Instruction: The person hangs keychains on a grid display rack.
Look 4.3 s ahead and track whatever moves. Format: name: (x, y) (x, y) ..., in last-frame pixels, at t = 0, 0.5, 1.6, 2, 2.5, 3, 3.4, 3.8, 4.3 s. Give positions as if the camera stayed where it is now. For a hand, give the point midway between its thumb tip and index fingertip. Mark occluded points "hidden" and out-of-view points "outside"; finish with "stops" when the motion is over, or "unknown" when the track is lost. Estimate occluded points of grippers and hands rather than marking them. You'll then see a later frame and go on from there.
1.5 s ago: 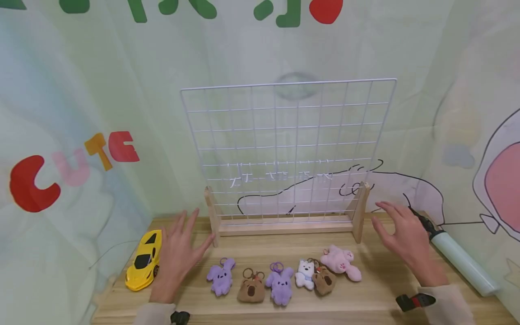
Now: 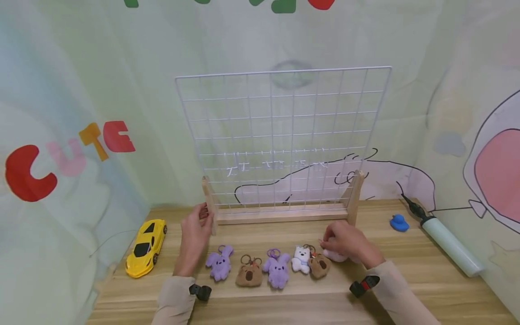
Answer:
pink plush keychain: (334, 255) (331, 245) (319, 196) (320, 190) (318, 191) (316, 186) (315, 183) (322, 183) (322, 183)
right hand: (312, 242) (311, 230) (318, 182) (319, 172) (315, 172) (313, 172) (314, 170) (327, 176) (305, 219)

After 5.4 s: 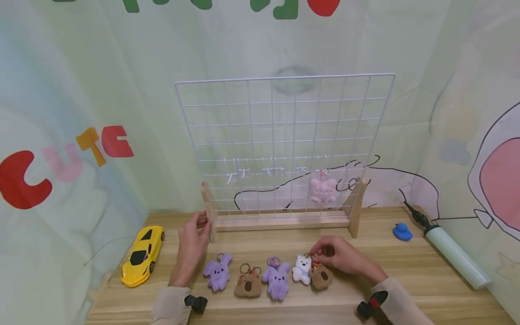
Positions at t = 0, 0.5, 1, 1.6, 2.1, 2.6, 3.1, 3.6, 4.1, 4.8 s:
brown capybara keychain: (320, 277) (321, 277) (323, 272) (324, 273) (320, 258) (318, 238) (310, 210) (302, 200) (301, 196) (297, 189)
right hand: (302, 255) (301, 255) (306, 250) (308, 251) (307, 235) (306, 213) (305, 188) (299, 178) (297, 177) (301, 186)

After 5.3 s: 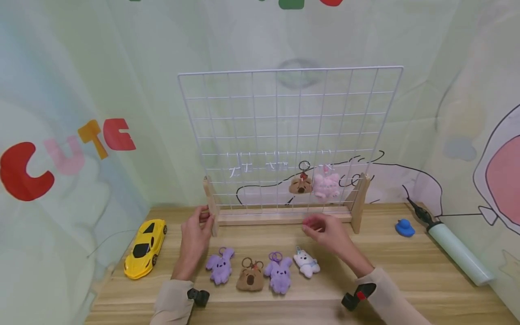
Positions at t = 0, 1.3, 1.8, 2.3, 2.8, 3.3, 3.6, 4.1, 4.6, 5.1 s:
white bear keychain: (306, 264) (309, 269) (304, 262) (294, 236) (290, 222) (286, 201) (282, 193) (278, 187) (285, 183) (285, 183)
right hand: (292, 224) (290, 255) (286, 247) (285, 227) (285, 210) (283, 187) (280, 178) (278, 172) (288, 173) (287, 191)

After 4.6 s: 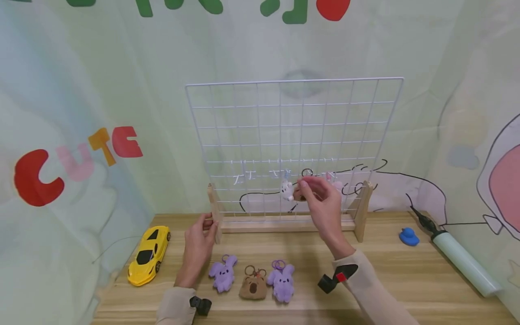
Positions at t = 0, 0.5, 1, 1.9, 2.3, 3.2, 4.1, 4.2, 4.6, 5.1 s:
purple bunny keychain: (282, 283) (282, 283) (282, 283) (282, 283) (282, 284) (285, 284) (289, 239) (288, 231) (284, 216) (272, 202)
right hand: (291, 181) (290, 198) (279, 232) (269, 262) (270, 263) (271, 264) (281, 225) (282, 218) (282, 200) (274, 186)

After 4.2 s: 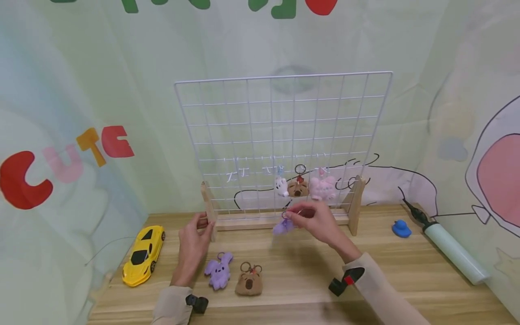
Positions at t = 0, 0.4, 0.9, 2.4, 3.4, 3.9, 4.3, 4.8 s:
purple bunny keychain: (283, 227) (277, 213) (265, 199) (266, 187) stops
right hand: (277, 214) (275, 196) (267, 182) (269, 185) (250, 260) (249, 266) (250, 268) (252, 262)

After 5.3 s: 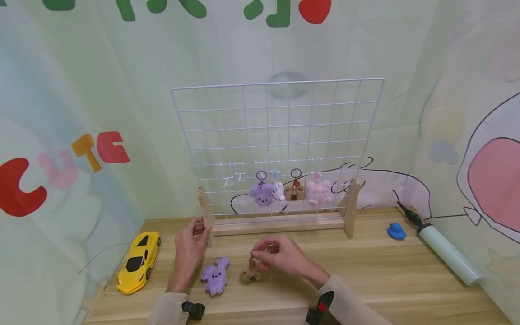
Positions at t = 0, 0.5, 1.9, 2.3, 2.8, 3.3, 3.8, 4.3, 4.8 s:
brown capybara keychain: (250, 274) (253, 240) (239, 200) (237, 200) (243, 201) stops
right hand: (244, 253) (240, 221) (233, 182) (233, 183) (236, 183) (241, 215) (217, 264) (216, 272) (224, 275)

